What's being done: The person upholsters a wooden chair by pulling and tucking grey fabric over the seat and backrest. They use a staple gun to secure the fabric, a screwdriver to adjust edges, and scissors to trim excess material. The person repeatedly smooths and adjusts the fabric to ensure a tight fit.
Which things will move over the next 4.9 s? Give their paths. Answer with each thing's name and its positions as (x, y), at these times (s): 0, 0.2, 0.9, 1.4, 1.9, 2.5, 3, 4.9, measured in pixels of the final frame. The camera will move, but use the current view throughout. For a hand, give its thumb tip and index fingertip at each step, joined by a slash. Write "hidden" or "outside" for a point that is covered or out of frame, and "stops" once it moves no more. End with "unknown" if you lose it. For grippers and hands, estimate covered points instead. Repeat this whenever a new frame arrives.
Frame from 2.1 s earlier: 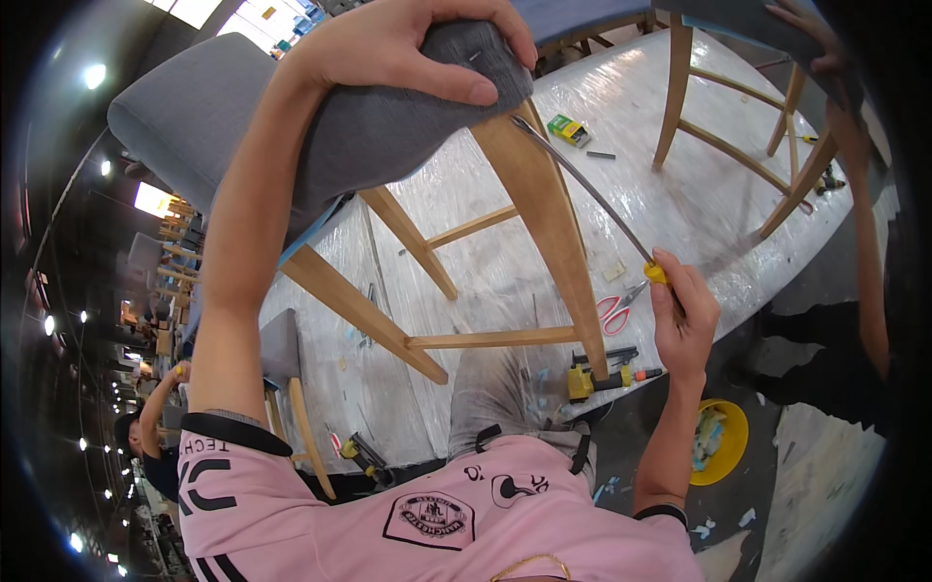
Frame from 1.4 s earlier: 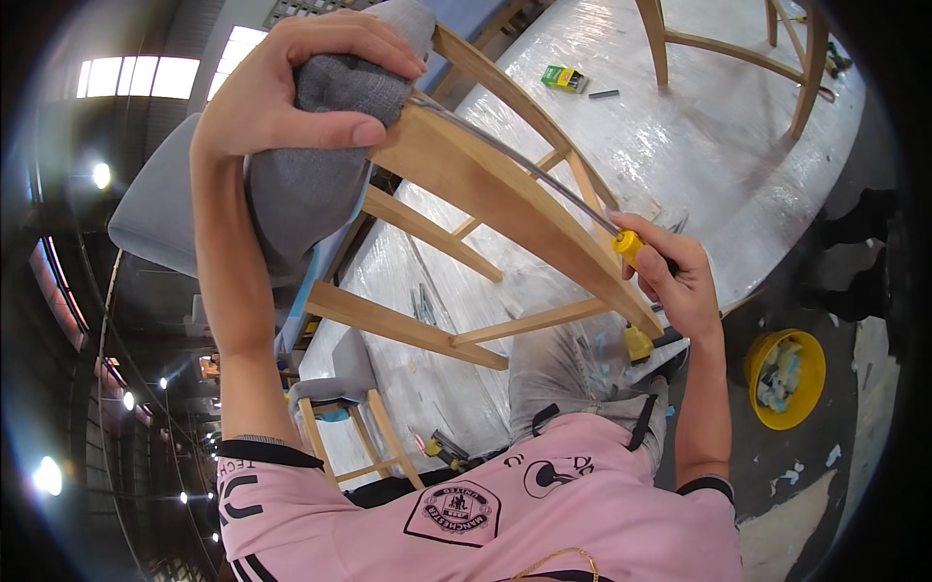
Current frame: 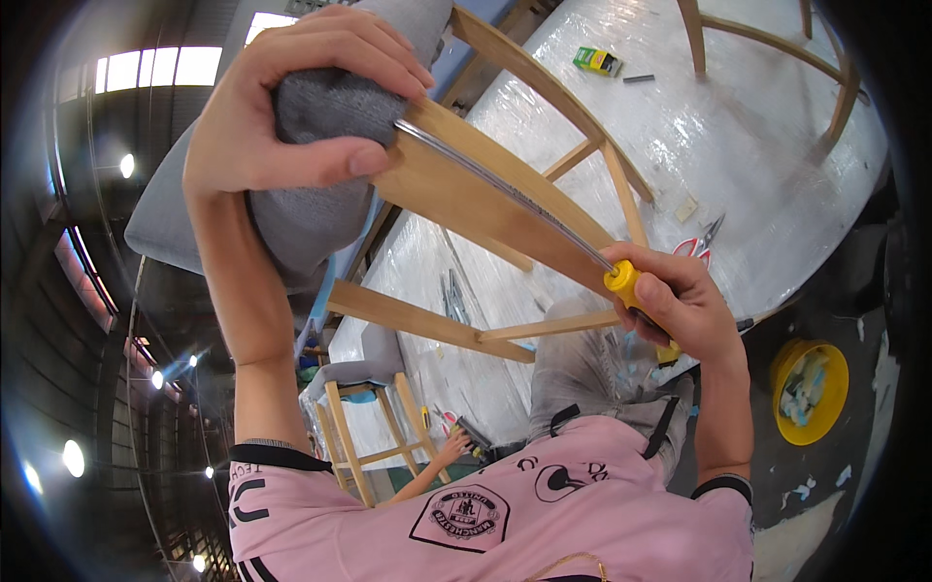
wooden chair with grey upholstery: (349, 196) (342, 208) (339, 214) (347, 207) (338, 210) (339, 203) (327, 199) (332, 208)
yellow-handled screwdriver: (561, 228) (566, 229) (586, 219) (567, 211) (574, 235) (549, 244) (569, 235) (618, 76)
left hand: (351, 169)/(399, 96) (337, 181)/(390, 107) (237, 184)/(277, 127) (353, 178)/(408, 103) (336, 179)/(402, 128) (344, 162)/(395, 125) (350, 27)/(386, 16) (357, 136)/(309, 30)
right hand: (640, 283)/(597, 260) (659, 291)/(614, 266) (677, 267)/(635, 247) (651, 263)/(608, 238) (647, 289)/(613, 255) (626, 296)/(580, 276) (605, 295)/(601, 252) (676, 135)/(664, 84)

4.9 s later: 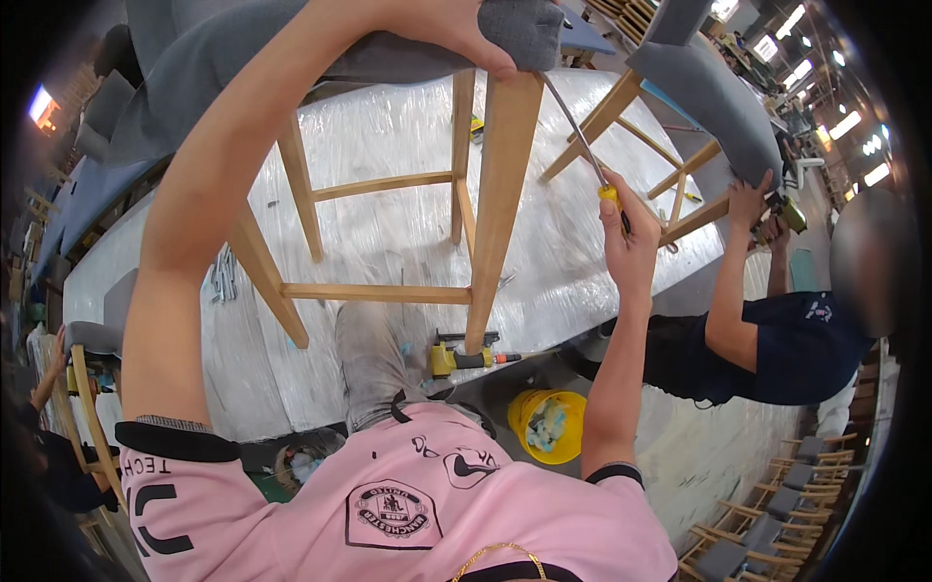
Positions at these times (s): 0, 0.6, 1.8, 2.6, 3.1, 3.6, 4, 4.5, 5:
wooden chair with grey upholstery: (357, 73) (365, 61) (373, 95) (315, 107) (232, 78) (304, 41) (313, 94) (282, 77) (288, 99)
yellow-handled screwdriver: (593, 160) (638, 137) (710, 182) (581, 184) (469, 10) (498, 20) (509, 147) (470, 220) (421, 297)
left hand: (507, 66)/outside (513, 8)/outside (521, 51)/(555, 20) unknown
right hand: (605, 204)/(610, 179) (624, 119)/(660, 97) (689, 163)/(657, 136) (585, 194)/(552, 191) (476, 14)/(459, 22) (513, 17)/(497, 23) (506, 150)/(481, 146) (453, 217)/(448, 220) (468, 297)/(484, 292)

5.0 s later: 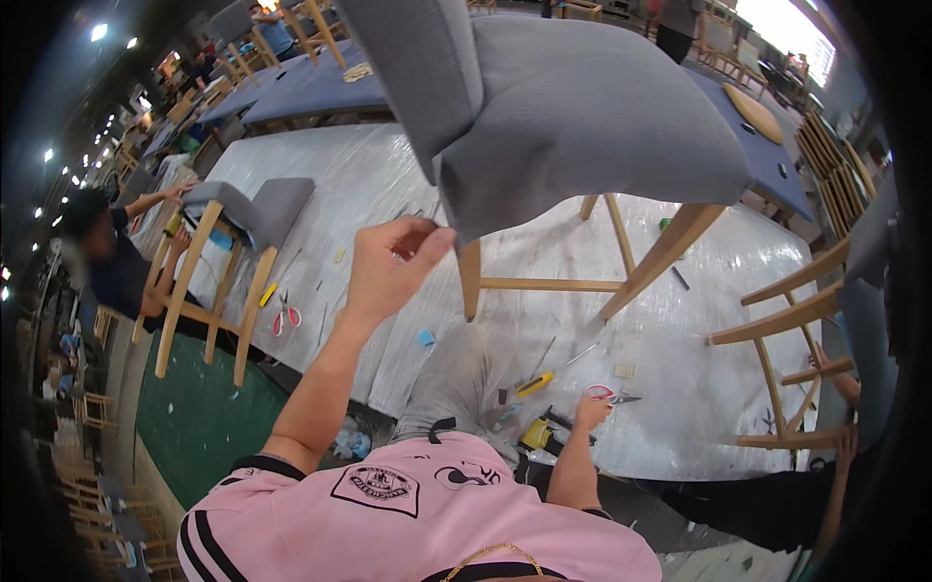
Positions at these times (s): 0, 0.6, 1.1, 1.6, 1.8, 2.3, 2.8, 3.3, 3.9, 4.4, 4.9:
red and white scissors: (609, 397) (609, 397) (609, 397) (609, 397) (609, 397) (609, 397) (609, 397) (602, 389) (494, 286) (499, 255) (535, 313)
white padding scrap: hidden hidden (475, 146) (579, 381) (645, 492) (553, 560) hidden hidden hidden hidden hidden
blue foam scrap: hidden hidden hidden hidden hidden hidden hidden hidden (498, 210) (486, 214) (511, 326)
left hand: (449, 229)/(442, 227) (457, 184)/(492, 172) (574, 67)/(574, 48) (424, 246)/(427, 247) (389, 222)/(391, 202) (437, 166)/(421, 134) (521, 76)/(525, 67) (473, 227)/(467, 207) (485, 225)/(478, 225) (478, 240)/(476, 238) (499, 323)/(501, 316)
right hand: (590, 395)/(604, 399) (530, 349)/(529, 342) (486, 161)/(476, 132) (559, 413)/(561, 406) (663, 495)/(667, 496) (611, 559)/(615, 568) (603, 396)/(605, 399) (596, 389)/(606, 384) (484, 297)/(488, 257) (489, 258)/(499, 229) (525, 321)/(526, 316)

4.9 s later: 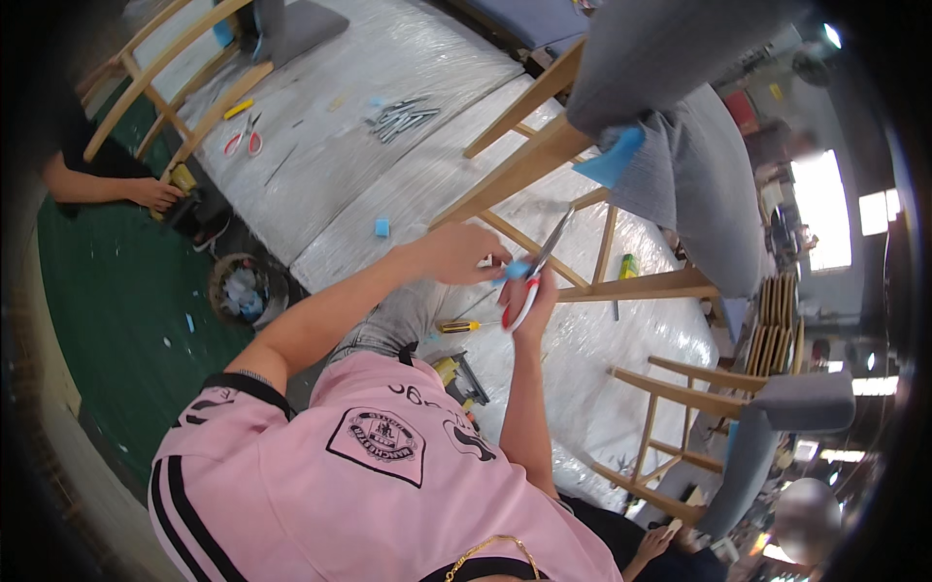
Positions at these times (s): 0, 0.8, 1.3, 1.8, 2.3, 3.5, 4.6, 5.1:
wooden chair with grey upholstery: (670, 160) (670, 160) (679, 218) (673, 237) (693, 251) stops
red and white scissors: (534, 271) (481, 427) (537, 394) (505, 390) (532, 379) (627, 310) (643, 302) (517, 392)
left hand: (505, 263)/(505, 257) (519, 127)/(518, 126) (573, 215)/(569, 187) (610, 270)/(582, 280) (570, 278)/(584, 262) (681, 291)/(697, 269) (695, 302)/(701, 279) (656, 322)/(652, 290)
right hand: (516, 271)/(518, 267) (483, 412)/(488, 417) (528, 384)/(531, 383) (497, 379)/(501, 376) (519, 364)/(525, 357) (608, 285)/(606, 288) (635, 277)/(631, 288) (506, 375)/(498, 380)

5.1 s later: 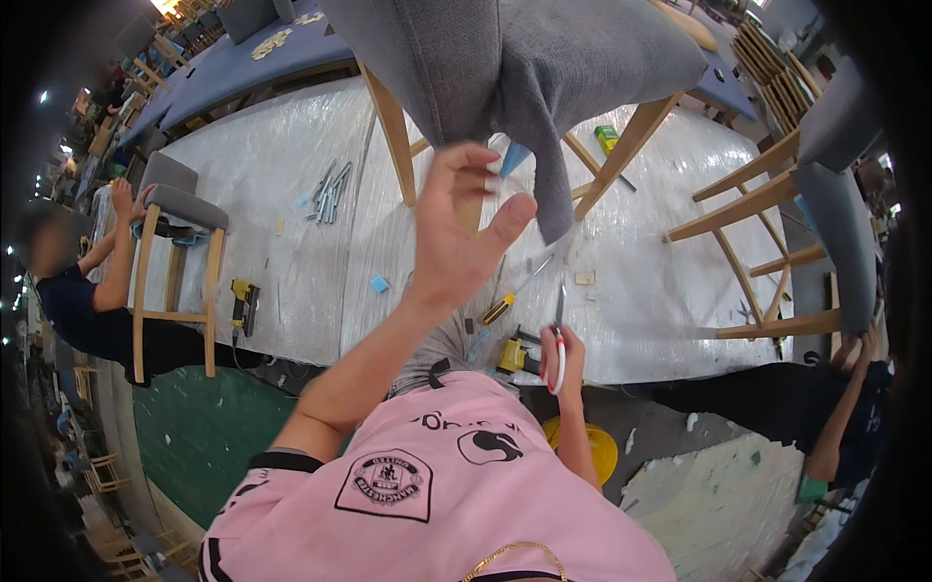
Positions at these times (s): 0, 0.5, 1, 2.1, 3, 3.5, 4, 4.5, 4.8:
red and white scissors: (558, 338) (568, 305) (526, 267) (542, 236) (570, 230) (555, 219) (570, 203) (564, 208) (562, 203)
grey fabric offcut: hidden hidden hidden (529, 194) (519, 149) (534, 152) (536, 155) (510, 160) (509, 160)
left hand: (549, 191)/(529, 163) (499, 166)/(478, 181) (489, 193)/(469, 207) (527, 233)/(518, 231) (541, 141)/(538, 153) (556, 145)/(558, 152) (559, 145)/(562, 149) (530, 156)/(531, 163) (531, 156)/(534, 163)
right hand: (543, 327)/(541, 336) (551, 295)/(546, 299) (496, 268)/(488, 240) (521, 234)/(549, 224) (563, 207)/(584, 227) (552, 205)/(592, 213) (554, 186)/(593, 205) (542, 203)/(571, 214) (543, 196)/(576, 201)

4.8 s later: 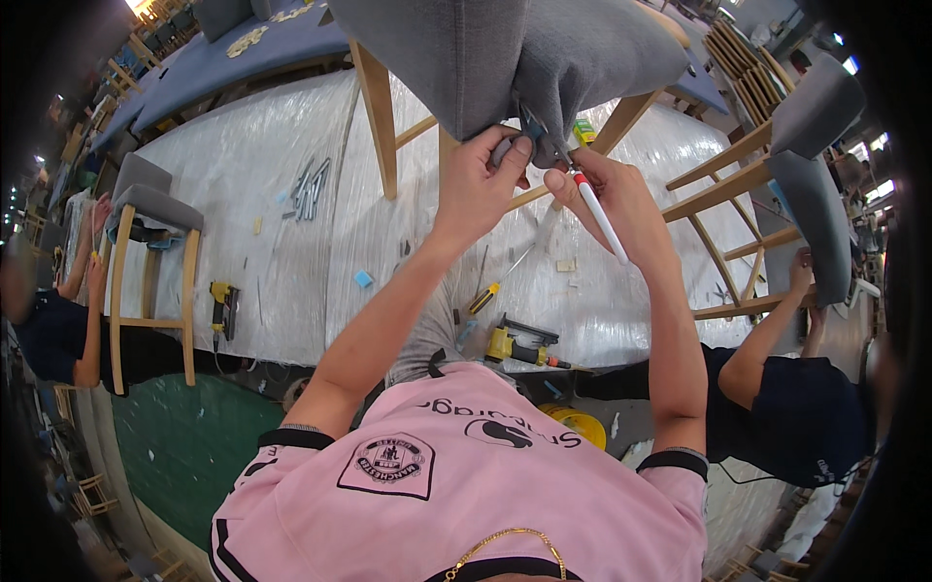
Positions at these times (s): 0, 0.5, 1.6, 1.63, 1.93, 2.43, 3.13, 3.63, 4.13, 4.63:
wooden chair with grey upholstery: (517, 73) (517, 73) (517, 73) (517, 73) (532, 48) (473, 56) (379, 85) stops
red and white scissors: (580, 179) (578, 300) (569, 322) stops
grey fabric offcut: (507, 147) (520, 307) hidden hidden hidden hidden hidden hidden hidden hidden
left hand: (530, 142)/(530, 150) (532, 317)/(530, 319) (491, 97)/outside (466, 73)/outside (487, 59)/outside (396, 81)/(302, 52) (485, 163)/(468, 156) (480, 145)/(472, 136) (502, 166)/(504, 163) (492, 150)/(512, 158)
right hand: (544, 178)/(570, 185) (537, 306)/(544, 304) (576, 276)/(579, 283) (585, 257)/(586, 265) (659, 108)/(634, 102) (655, 131)/(649, 121) (465, 38)/(457, 15) (437, 120)/(434, 117) (487, 122)/(484, 123) (478, 118)/(451, 124)

